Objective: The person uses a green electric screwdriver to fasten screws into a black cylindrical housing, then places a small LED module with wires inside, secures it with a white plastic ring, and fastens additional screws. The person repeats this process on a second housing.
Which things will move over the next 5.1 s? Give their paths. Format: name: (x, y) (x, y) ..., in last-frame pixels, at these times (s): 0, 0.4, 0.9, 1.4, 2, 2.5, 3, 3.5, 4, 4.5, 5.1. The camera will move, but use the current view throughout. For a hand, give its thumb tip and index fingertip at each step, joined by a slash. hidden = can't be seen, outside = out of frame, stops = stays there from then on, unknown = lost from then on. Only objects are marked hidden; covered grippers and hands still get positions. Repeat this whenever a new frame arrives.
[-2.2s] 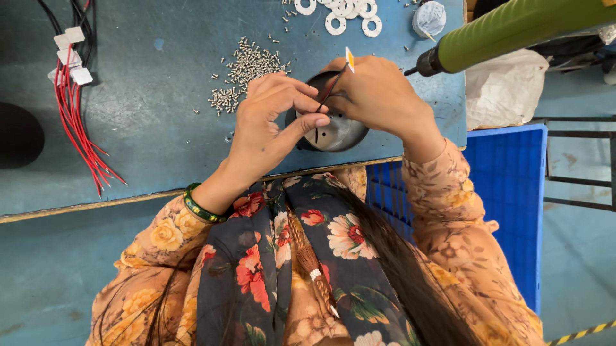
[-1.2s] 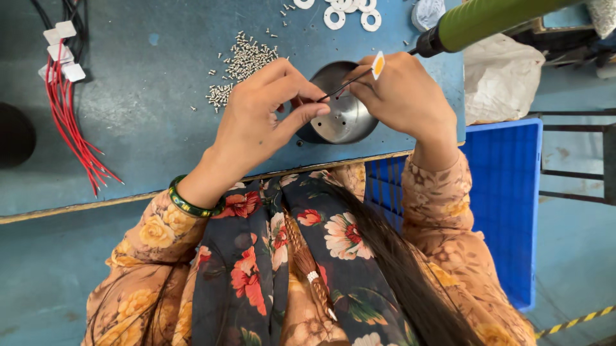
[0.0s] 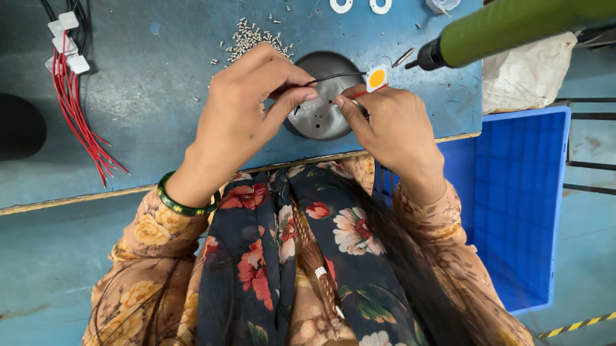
black cylindrical housing: (324, 98) (324, 98) (324, 98) (324, 98) (324, 98) (324, 98) (324, 98) (324, 98) (324, 98) (321, 99) (328, 115)
LED module with red and black wires: (376, 78) (379, 82) (378, 92) (367, 92) (332, 87) (339, 92) (339, 95) (334, 93) (287, 72) (319, 89) (324, 114)
left hand: (311, 92)/(306, 81) (312, 93)/(307, 80) (314, 96)/(306, 85) (315, 100)/(308, 93) (297, 100)/(296, 90) (308, 96)/(300, 91) (311, 99)/(305, 97) (318, 122)/(333, 83) (288, 91)/(292, 64) (317, 107)/(318, 78) (315, 124)/(313, 108)
right hand: (341, 103)/(359, 116) (337, 104)/(353, 114) (342, 107)/(348, 97) (368, 101)/(376, 92) (347, 101)/(349, 90) (357, 100)/(358, 89) (353, 102)/(353, 93) (341, 108)/(345, 97) (303, 105)/(310, 75) (287, 152)/(335, 57) (302, 154)/(351, 74)

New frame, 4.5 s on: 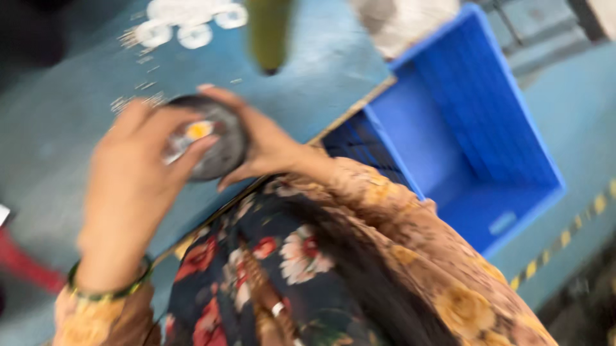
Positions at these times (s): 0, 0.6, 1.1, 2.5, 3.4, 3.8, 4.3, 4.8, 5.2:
black cylindrical housing: (207, 137) (226, 145) (231, 142) (230, 148) (224, 153) (221, 158) (222, 156) (221, 159) (216, 164)
LED module with red and black wires: (198, 131) (224, 145) hidden hidden hidden hidden hidden hidden hidden
left hand: (207, 147)/(190, 122) (222, 158)/(210, 147) (226, 166)/(220, 150) (236, 167)/(234, 149) (232, 169)/(227, 161) (227, 167)/(220, 145) (234, 168)/(233, 135) (236, 173)/(233, 152) (233, 176)/(230, 163)
right hand: (222, 192)/(207, 91) (240, 185)/(230, 97) (245, 184)/(237, 94) (254, 191)/(232, 98) (248, 192)/(225, 104) (246, 196)/(221, 107) (251, 193)/(225, 106) (249, 199)/(220, 111) (243, 206)/(213, 114)

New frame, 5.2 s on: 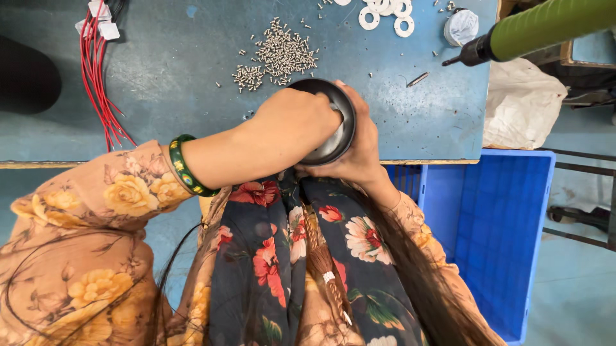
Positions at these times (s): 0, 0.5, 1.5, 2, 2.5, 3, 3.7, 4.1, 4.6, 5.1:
black cylindrical housing: (322, 122) (320, 117) (323, 130) (323, 127) (321, 128) (322, 127) (355, 87) (351, 96) (338, 135) (307, 153)
left hand: (307, 141)/(313, 129) (310, 134)/(313, 128) (305, 145)/(310, 129) (302, 150)/(310, 137) (304, 142)/(310, 127) (288, 138)/(286, 139) (316, 114)/(329, 97) (307, 124)/(311, 106) (298, 185)/(306, 154) (283, 197)/(340, 122)
right hand: (299, 169)/(343, 84) (296, 162)/(341, 80) (299, 173)/(344, 92) (297, 171)/(346, 89) (297, 169)/(345, 92) (301, 167)/(349, 89) (337, 128)/(381, 57) (339, 129)/(376, 57) (325, 184)/(353, 105) (298, 205)/(325, 111)

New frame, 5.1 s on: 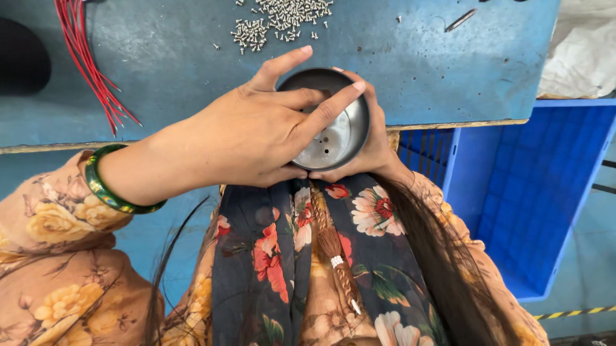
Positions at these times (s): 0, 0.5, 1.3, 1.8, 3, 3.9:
black cylindrical housing: (321, 120) (323, 120) (331, 115) (332, 119) (337, 113) (341, 95)
LED module with red and black wires: hidden hidden (322, 111) (321, 116) (326, 110) (332, 93)
left hand: (297, 170)/(357, 87) (305, 168)/(368, 83) (292, 125)/(295, 123) (287, 127)/(287, 124) (263, 136)/(280, 102) outside
right hand: (313, 175)/(340, 70) (317, 176)/(340, 72) (310, 132)/(363, 74) (308, 126)/(356, 73) (313, 150)/(348, 67) (338, 119)/(364, 81)

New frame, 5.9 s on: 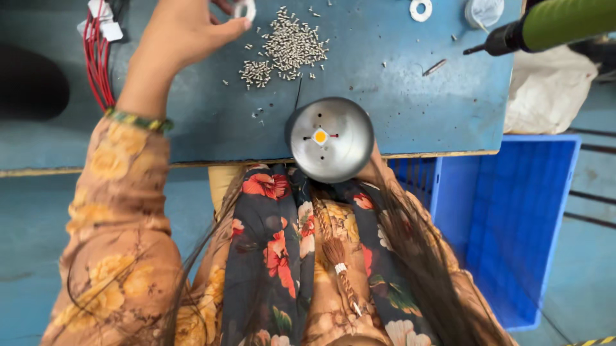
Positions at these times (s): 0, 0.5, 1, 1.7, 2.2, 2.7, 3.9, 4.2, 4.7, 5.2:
black cylindrical housing: (330, 139) (321, 128) (312, 128) (318, 129) (323, 132) (325, 136) (324, 126) (323, 124) (328, 113) (326, 117)
LED module with red and black wires: (321, 137) hidden hidden (313, 127) (316, 130) hidden (316, 127) (315, 125) (321, 120) (315, 121)
white plastic ring: (244, 11) hidden hidden (325, 125) (325, 124) (325, 121) (325, 126) (330, 125) (321, 121) (316, 121)
left hand: (252, 22)/(239, 3) (308, 132)/(316, 121) (300, 135)/(304, 126) (285, 147)/(302, 140) (295, 138)/(296, 141) (295, 143)/(298, 144) (296, 137)/(299, 142) (295, 134)/(305, 134) (262, 151)/(272, 94) (282, 64)/(293, 44)
right hand: (330, 147)/(343, 112) (305, 144)/(324, 109) (297, 146)/(324, 99) (306, 140)/(322, 107) (330, 129)/(337, 109) (329, 131)/(334, 112) (324, 128)/(332, 106) (311, 148)/(334, 109) (310, 151)/(333, 99) (312, 152)/(328, 107)

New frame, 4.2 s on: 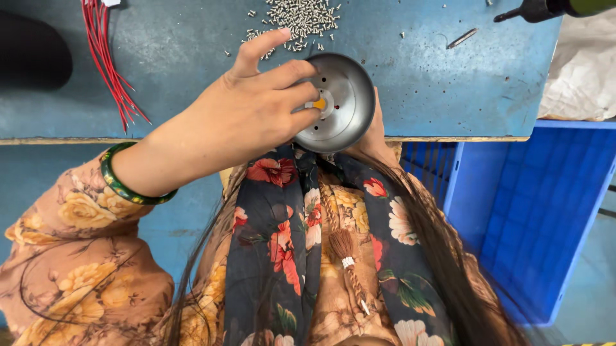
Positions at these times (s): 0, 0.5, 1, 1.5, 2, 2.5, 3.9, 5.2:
black cylindrical housing: (329, 103) (334, 90) (332, 94) (313, 99) (326, 95) stops
LED module with red and black wires: (320, 104) (325, 98) (319, 99) (300, 100) (317, 100) stops
white plastic ring: (323, 104) (326, 99) (320, 99) (301, 100) (318, 100) stops
green electric screwdriver: (587, 5) (587, 5) (587, 5) (587, 5) (587, 5) outside hidden (490, 159)
small silver screw: hidden hidden hidden hidden hidden (240, 24) (299, 42) (337, 92)
left hand: (293, 113)/(304, 113) (254, 130)/(264, 67) (289, 35)/(300, 12) outside (234, 39)/(233, 33) (236, 6)/(235, 2) (284, 49)/(297, 37) (293, 129)/(325, 55)
right hand: (318, 129)/(344, 86) (316, 131)/(342, 76) (319, 133)/(337, 84) (312, 133)/(340, 87) (486, 101)/(588, 100) outside outside outside

